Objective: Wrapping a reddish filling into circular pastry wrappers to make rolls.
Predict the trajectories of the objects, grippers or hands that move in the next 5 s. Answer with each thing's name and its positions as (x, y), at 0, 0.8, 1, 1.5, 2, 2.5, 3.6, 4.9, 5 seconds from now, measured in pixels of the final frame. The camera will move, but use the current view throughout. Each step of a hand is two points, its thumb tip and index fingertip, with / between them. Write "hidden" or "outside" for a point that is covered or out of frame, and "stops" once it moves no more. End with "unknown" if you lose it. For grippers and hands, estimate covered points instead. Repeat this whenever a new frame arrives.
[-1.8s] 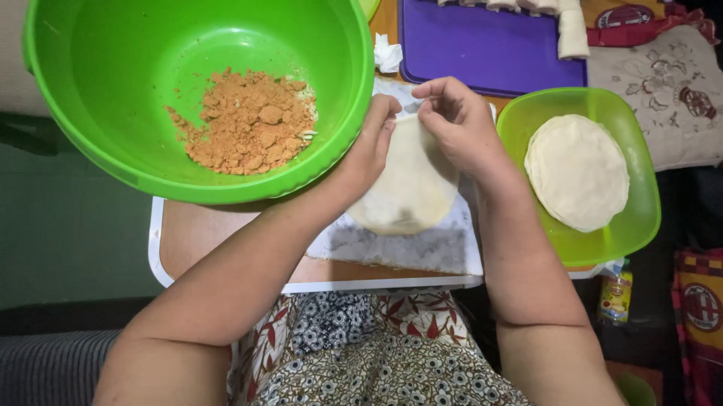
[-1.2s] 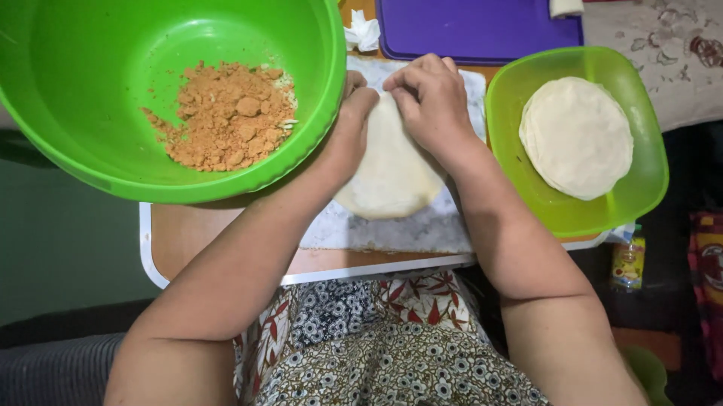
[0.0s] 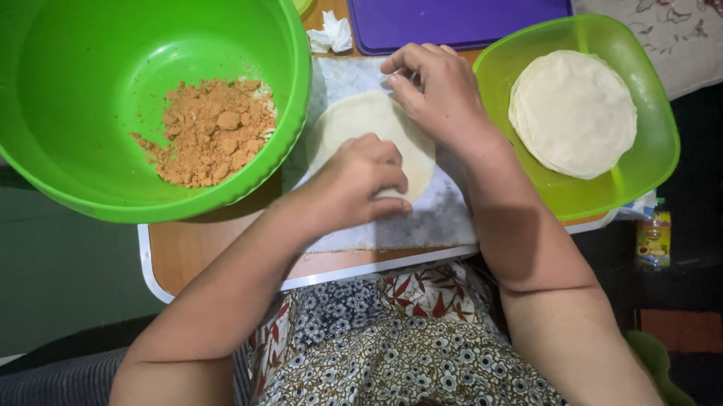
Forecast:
round pastry wrapper: (371, 130) (354, 126) (380, 202) (393, 198) (393, 198) (393, 198) (379, 132) (378, 157) (384, 161)
left hand: (406, 213)/(399, 193) (396, 178)/(395, 161) (386, 172)/(401, 149) (407, 153)/(421, 140) (409, 147)/(415, 140) (409, 145)/(413, 140) (356, 120)/(373, 95) (382, 135)/(388, 111) (392, 137)/(401, 113)
right hand: (392, 81)/(393, 73) (323, 94)/(317, 79) (228, 115)/(217, 101) (226, 124)/(220, 112) (225, 121)/(221, 114) (245, 82)/(252, 63) (371, 183)/(375, 168) (392, 102)/(394, 86) (357, 85)/(356, 65)

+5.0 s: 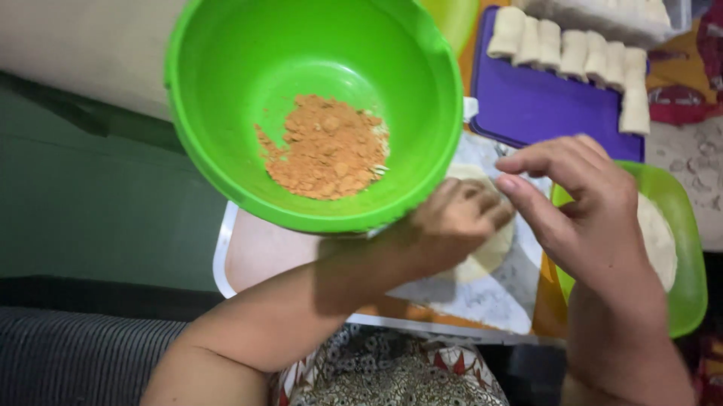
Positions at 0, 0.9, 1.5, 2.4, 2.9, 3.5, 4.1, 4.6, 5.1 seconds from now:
left hand: (492, 221)/(510, 204) (488, 209)/(505, 194) (486, 232)/(519, 210) (476, 282)/(482, 253) (469, 259)/(465, 246) (470, 254)/(462, 247) (468, 254)/(460, 242) (478, 253)/(473, 242) (485, 243)/(495, 229)
right hand: (504, 179)/(511, 163) (352, 161)/(357, 144) (379, 155)/(383, 146) (496, 259)/(496, 249) (489, 257)/(493, 245) (490, 253)/(499, 244) (484, 260)/(490, 248) (487, 250)/(507, 253) (498, 251)/(508, 250)

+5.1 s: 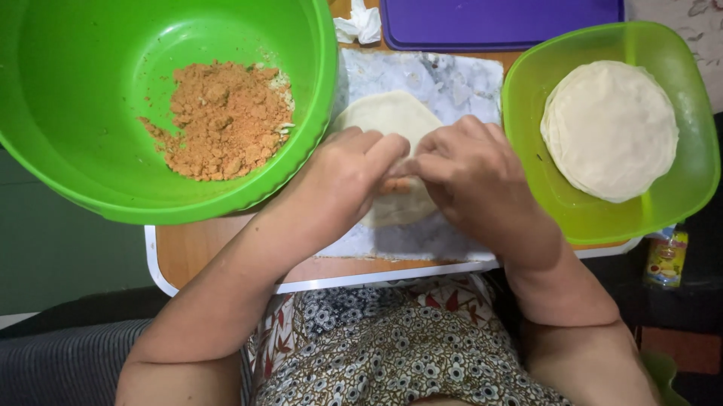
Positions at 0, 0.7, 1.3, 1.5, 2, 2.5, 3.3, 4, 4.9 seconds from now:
round pastry wrapper: (392, 130) (396, 158) (396, 162) (396, 161) (394, 150) (398, 145) (397, 148) (387, 143) (393, 145)
left hand: (391, 177)/(393, 161) (381, 245)/(376, 215) (375, 233)/(368, 231) (383, 223)/(372, 220) (375, 172)/(371, 172) (374, 177)/(388, 157) (421, 231)/(442, 192) (442, 226)/(443, 178) (400, 224)/(422, 187)
right hand: (412, 181)/(421, 178) (409, 219)/(421, 217) (409, 226)/(417, 222) (407, 238)/(396, 206) (411, 173)/(410, 169) (422, 173)/(411, 169) (448, 190)/(449, 181) (454, 188)/(445, 150) (448, 200)/(440, 173)

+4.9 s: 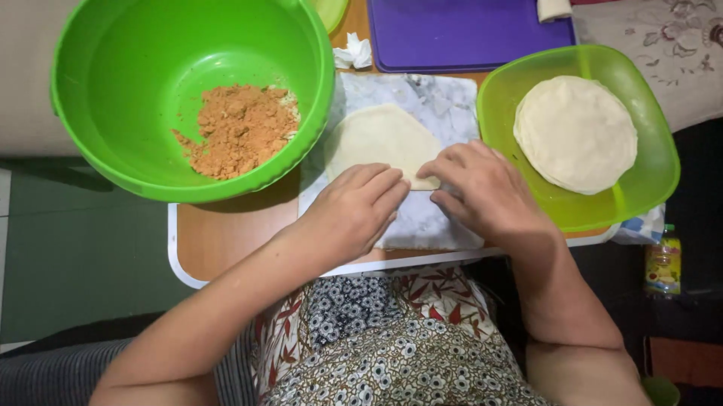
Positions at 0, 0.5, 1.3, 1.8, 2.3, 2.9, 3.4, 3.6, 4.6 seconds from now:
round pastry wrapper: (382, 147) (382, 145) (399, 140) (420, 132) (419, 135) (406, 145) (399, 157) (374, 133) (368, 136)
left hand: (391, 216)/(407, 181) (405, 213)/(405, 185) (415, 129)/(411, 110) (427, 147)/(418, 111) (424, 133)/(426, 102) (394, 134)/(398, 111) (388, 142)/(396, 132) (393, 195)/(399, 186) (392, 192)/(398, 181)
right hand: (433, 199)/(424, 174) (427, 184)/(423, 176) (412, 190)/(408, 171) (410, 201)/(403, 184) (415, 205)/(406, 187) (406, 205)/(391, 184) (441, 140)/(417, 111) (429, 119)/(416, 106) (405, 120)/(402, 117)

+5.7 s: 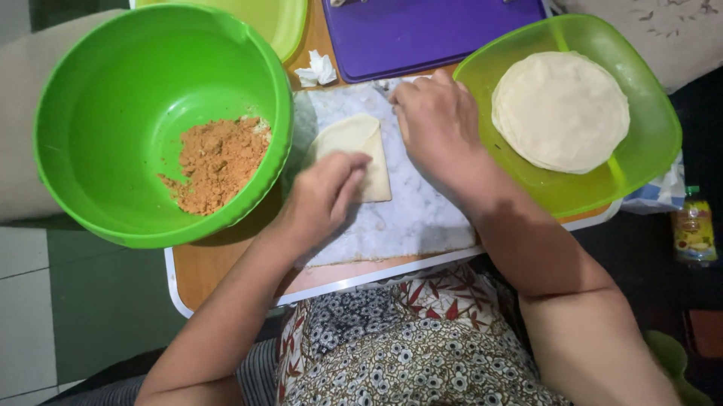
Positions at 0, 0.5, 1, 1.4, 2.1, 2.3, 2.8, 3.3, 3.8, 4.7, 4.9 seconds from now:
round pastry wrapper: (357, 152) (368, 176) (359, 177) (354, 175) (355, 175) (362, 181) (333, 168) (322, 176) (313, 192) (328, 194) (333, 195)
left hand: (365, 181)/(369, 162) (372, 127)/(385, 117) (368, 121)/(364, 114) (367, 121)/(360, 112) (357, 108)/(359, 93) (358, 116)/(359, 100) (365, 248)/(367, 225) (373, 254)/(363, 213) (346, 240)/(333, 217) (331, 215)/(308, 190) (332, 210)/(315, 200)
right hand: (397, 108)/(394, 102) (399, 115)/(400, 117) (381, 124)/(378, 119) (374, 128)/(377, 121) (365, 125)/(377, 119) (367, 123)/(379, 114) (366, 123)/(366, 120) (353, 140)/(351, 133) (319, 176)/(308, 167) (314, 186)/(314, 175) (319, 183)/(318, 174)

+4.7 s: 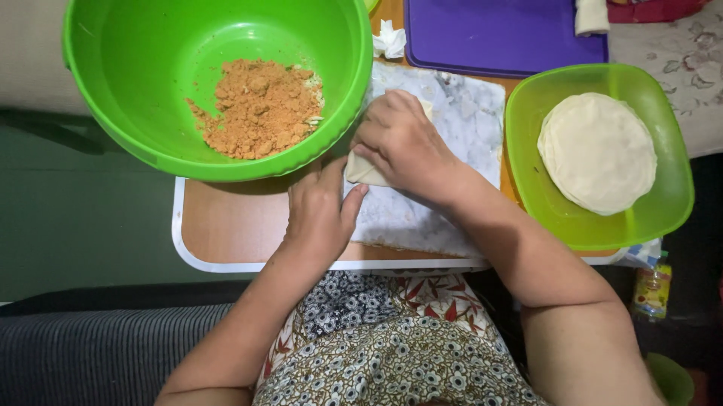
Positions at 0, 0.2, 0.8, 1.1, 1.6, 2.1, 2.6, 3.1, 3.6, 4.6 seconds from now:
round pastry wrapper: (368, 166) (374, 168) (404, 149) (403, 147) (407, 149) (400, 156) (396, 163) (396, 151) (394, 152) (404, 147)
left hand: (364, 188)/(347, 156) (367, 183)/(350, 169) (391, 188)/(396, 176) (389, 200)/(401, 183) (417, 210)/(418, 181) (377, 127)/(378, 117) (385, 106)/(382, 98) (381, 113)/(385, 101) (380, 114)/(379, 109) (385, 114)/(384, 102)
right hand: (358, 153)/(362, 142) (365, 152)/(367, 142) (408, 157)/(406, 146) (420, 158)/(413, 153) (392, 149)/(403, 136) (409, 126)/(410, 119) (389, 140)/(397, 126) (405, 123)/(411, 112) (389, 138)/(399, 124) (428, 109)/(422, 106)

